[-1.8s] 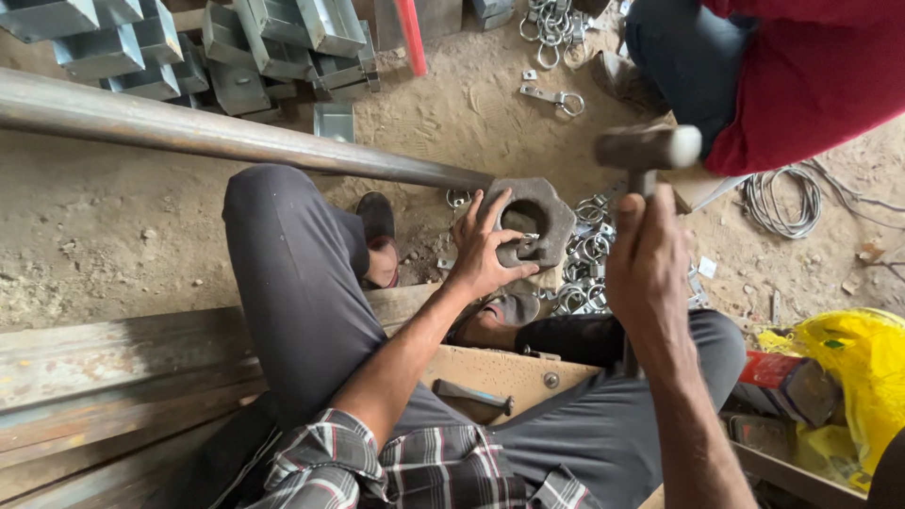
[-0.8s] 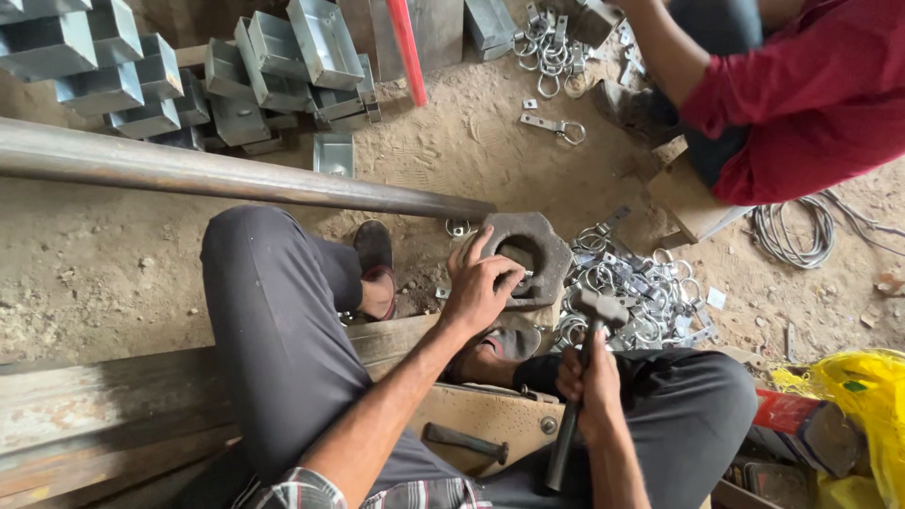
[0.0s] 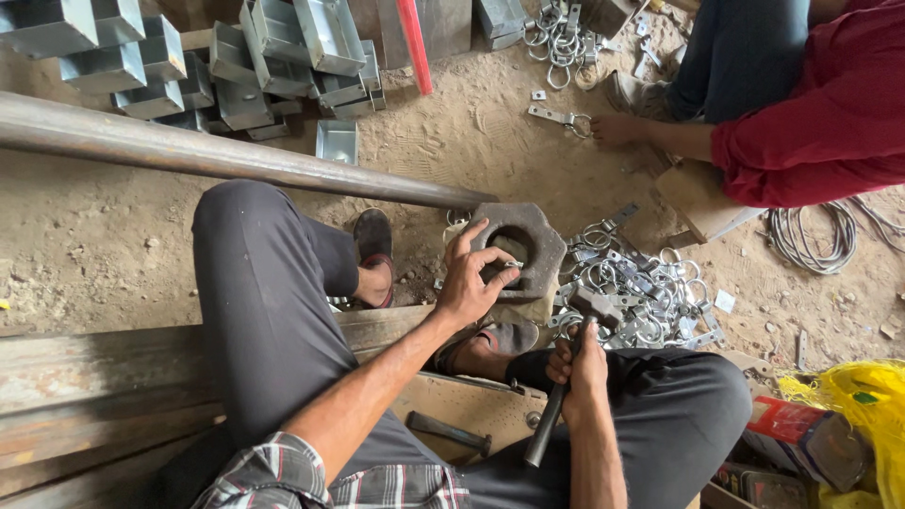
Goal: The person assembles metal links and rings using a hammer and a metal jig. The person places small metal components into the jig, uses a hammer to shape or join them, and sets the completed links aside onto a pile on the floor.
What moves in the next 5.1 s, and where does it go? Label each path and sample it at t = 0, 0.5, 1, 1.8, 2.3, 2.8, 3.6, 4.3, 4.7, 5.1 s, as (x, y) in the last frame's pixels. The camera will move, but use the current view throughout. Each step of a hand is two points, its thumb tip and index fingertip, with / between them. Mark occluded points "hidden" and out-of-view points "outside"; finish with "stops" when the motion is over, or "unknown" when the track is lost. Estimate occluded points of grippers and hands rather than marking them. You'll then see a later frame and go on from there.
hammer: (574, 359) (569, 358) (571, 354) (571, 364) (572, 371) (574, 370) (574, 330) (585, 332) (675, 392) (584, 364)
steel chisel: (447, 431) (447, 431) (447, 431) (473, 419) (515, 269) (526, 280) (535, 287) (535, 297) (524, 291) (530, 284)
small metal plate with hole: (513, 264) (513, 245) (511, 278) (511, 286) stops
left hand: (519, 273)/(511, 265) (516, 253)/(522, 235) (519, 296)/(516, 277) (460, 426)/(464, 407) (517, 268)/(513, 245) (534, 289)/(528, 257) (540, 303)/(533, 275) (534, 312)/(532, 285) (532, 300)/(532, 272) (539, 303)/(532, 275)
right hand: (592, 323)/(571, 334) (588, 320)/(567, 334) (589, 321)/(567, 333) (593, 329)/(571, 341) (593, 330)/(572, 342) (595, 334)/(570, 346) (566, 334)/(572, 330) (569, 334)/(584, 323) (576, 348)/(580, 360) (577, 372)/(578, 383)

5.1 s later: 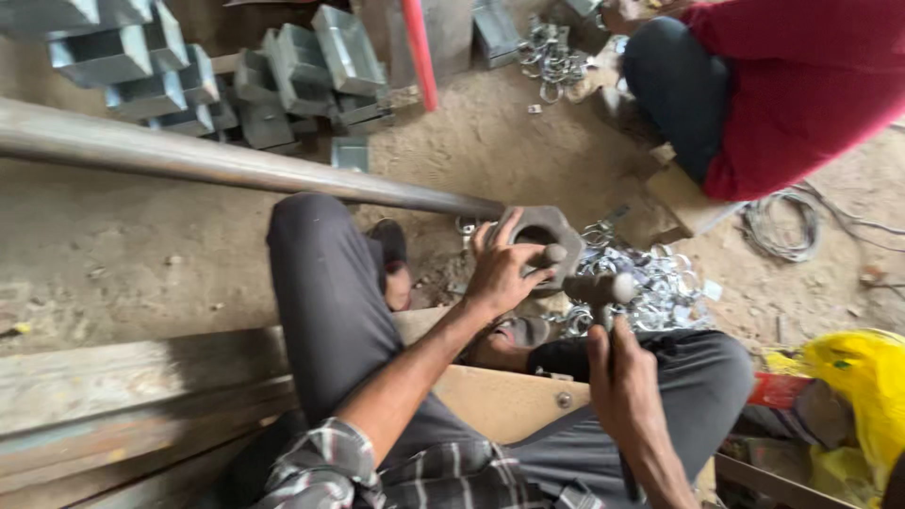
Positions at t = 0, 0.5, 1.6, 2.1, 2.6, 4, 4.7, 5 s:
hammer: (605, 325) (594, 284) (596, 280) (595, 348) (594, 352) (593, 349) (592, 349) (602, 313)
steel chisel: (552, 257) (545, 265) (557, 264) (516, 262) hidden (478, 413) stops
left hand: (555, 279)/(546, 254) (560, 280)/(549, 258) (559, 268)/(545, 249) (506, 217)/(510, 243) (537, 387)/(532, 384) (538, 258)/(544, 239) (526, 264)/(527, 250) (534, 282)/(527, 254)
right hand: (600, 332)/(601, 343) (588, 300)/(594, 296) (621, 301)/(634, 310) (601, 319)/(589, 337) (600, 321)/(587, 335) (598, 317)/(582, 331) (601, 316)/(582, 333) (603, 298)/(589, 319)

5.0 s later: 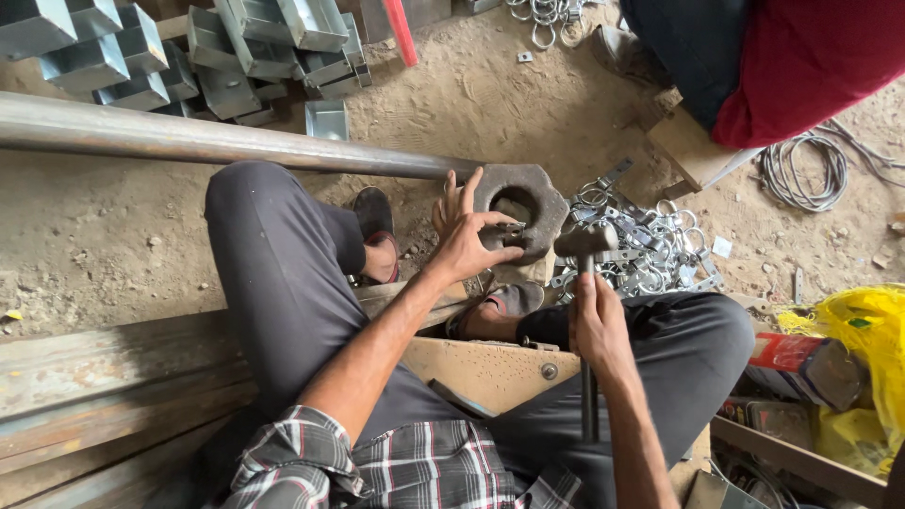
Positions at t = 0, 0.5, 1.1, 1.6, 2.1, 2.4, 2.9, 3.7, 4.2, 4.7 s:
hammer: (587, 290) (548, 234) (576, 218) (539, 233) (540, 234) (655, 160) (626, 168) (556, 202) (575, 200) (597, 195)
left hand: (518, 258)/(510, 229) (516, 266)/(511, 235) (515, 265)/(508, 230) (511, 268)/(491, 190) (511, 264)/(503, 231) (512, 265)/(504, 232) (514, 267)/(504, 231) (518, 269)/(477, 177) stops
right hand: (588, 274)/(574, 297) (549, 239)/(551, 251) (571, 226)/(574, 241) (536, 240)/(542, 252) (546, 237)/(549, 250) (639, 181)/(624, 194) (611, 204)/(618, 202) (549, 221)/(558, 232) (565, 225)/(563, 235) (579, 225)/(589, 219)

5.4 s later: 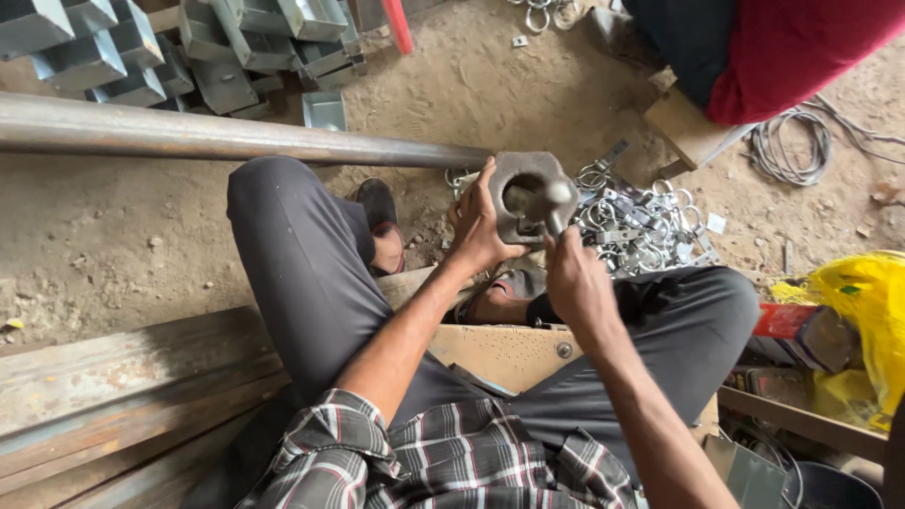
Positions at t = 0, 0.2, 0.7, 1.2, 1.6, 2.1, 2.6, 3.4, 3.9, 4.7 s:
hammer: (556, 226) (568, 209) (553, 238) (546, 235) (589, 281) (585, 298) (575, 304) (563, 247) (518, 203) (514, 210)
small metal plate with hole: (529, 226) (529, 226) (524, 224) (520, 222) (516, 220) (486, 188) (490, 208) (484, 204) (482, 203) (476, 204)
left hand: (528, 252)/(486, 161) (524, 252)/(490, 165) (522, 256)/(486, 167) (519, 252)/(484, 165) (515, 224)/(514, 212) (483, 191)/(483, 183) (487, 222)/(483, 195) (492, 216)/(487, 186) stops
right hand: (556, 233)/(564, 243) (564, 221)/(575, 235) (547, 247)/(559, 255) (544, 249)/(556, 254) (595, 263)/(577, 283) (592, 269)/(574, 294) (585, 278)/(561, 294) (558, 250)/(553, 263) (510, 221)/(518, 230) (509, 224)/(516, 236)

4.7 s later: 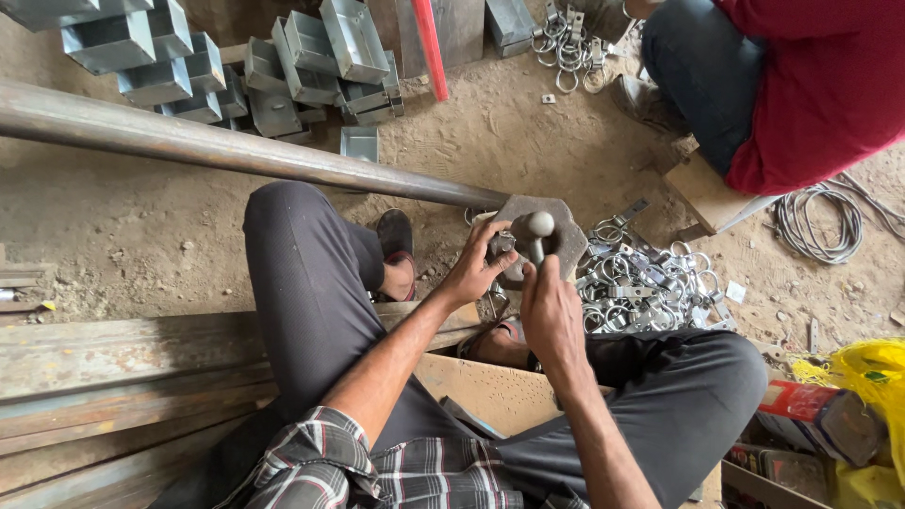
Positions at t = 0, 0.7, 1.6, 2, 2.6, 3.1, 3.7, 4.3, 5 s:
hammer: (537, 254) (529, 256) (536, 244) (541, 278) (591, 321) (595, 325) (597, 327) (600, 315) (596, 346)
small metal plate with hole: hidden hidden (501, 223) (500, 221) (494, 216) (509, 209) (559, 252) (567, 251) (569, 249)
left hand: (516, 256)/(510, 223) (524, 267)/(493, 205) (525, 269)/(484, 203) (522, 261)/(486, 202) (494, 208)/(493, 206) (510, 208)/(507, 206) (555, 270)/(557, 264) (505, 238)/(482, 207) (582, 264)/(568, 226)
right hand: (531, 268)/(537, 280) (526, 269)/(533, 282) (528, 260)/(534, 274) (533, 286)/(534, 295) (595, 305)/(576, 321) (605, 306)/(584, 322) (610, 305)/(588, 319) (608, 297)/(588, 314) (609, 318)/(587, 331)

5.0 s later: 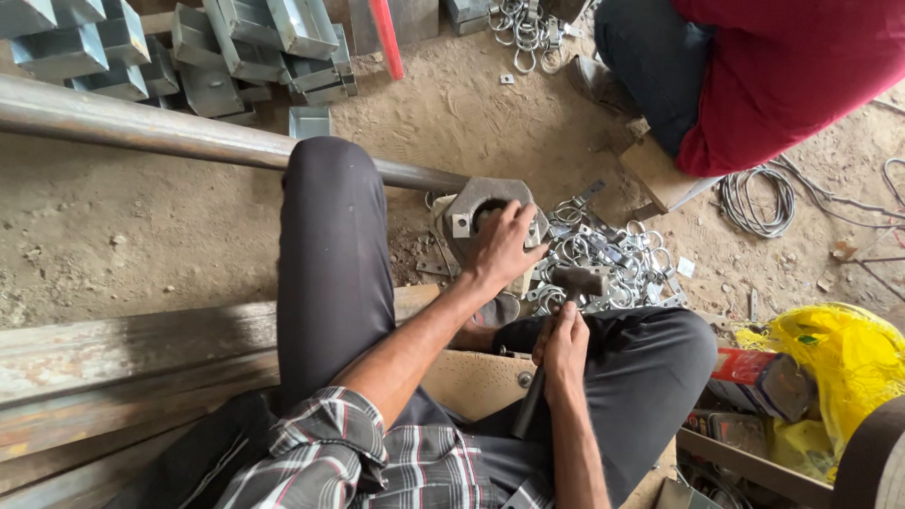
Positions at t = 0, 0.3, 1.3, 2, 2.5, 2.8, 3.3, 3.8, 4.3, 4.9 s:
hammer: (560, 328) (564, 326) (554, 323) (555, 246) (550, 258) (580, 315) (566, 314) (535, 227) (489, 239) (488, 237)
small metal plate with hole: (532, 233) (516, 224) (526, 223) (526, 223) (526, 223) (532, 216) hidden hidden hidden hidden
left hand: (545, 248)/(530, 211) (522, 231)/(523, 211) (498, 196)/(495, 188) (436, 196)/(434, 199) (469, 223)/(453, 204) (535, 220)/(522, 195) (519, 186)/(519, 176) (399, 193)/(413, 197) (439, 220)/(444, 233) (438, 208)/(448, 230)
right hand: (573, 300)/(551, 313) (575, 300)/(552, 314) (562, 295)/(543, 311) (544, 254)/(555, 268) (546, 260)/(545, 273) (599, 292)/(573, 300) (582, 292)/(555, 302) (529, 239)/(530, 237) (487, 249)/(493, 266) (483, 244)/(494, 259)

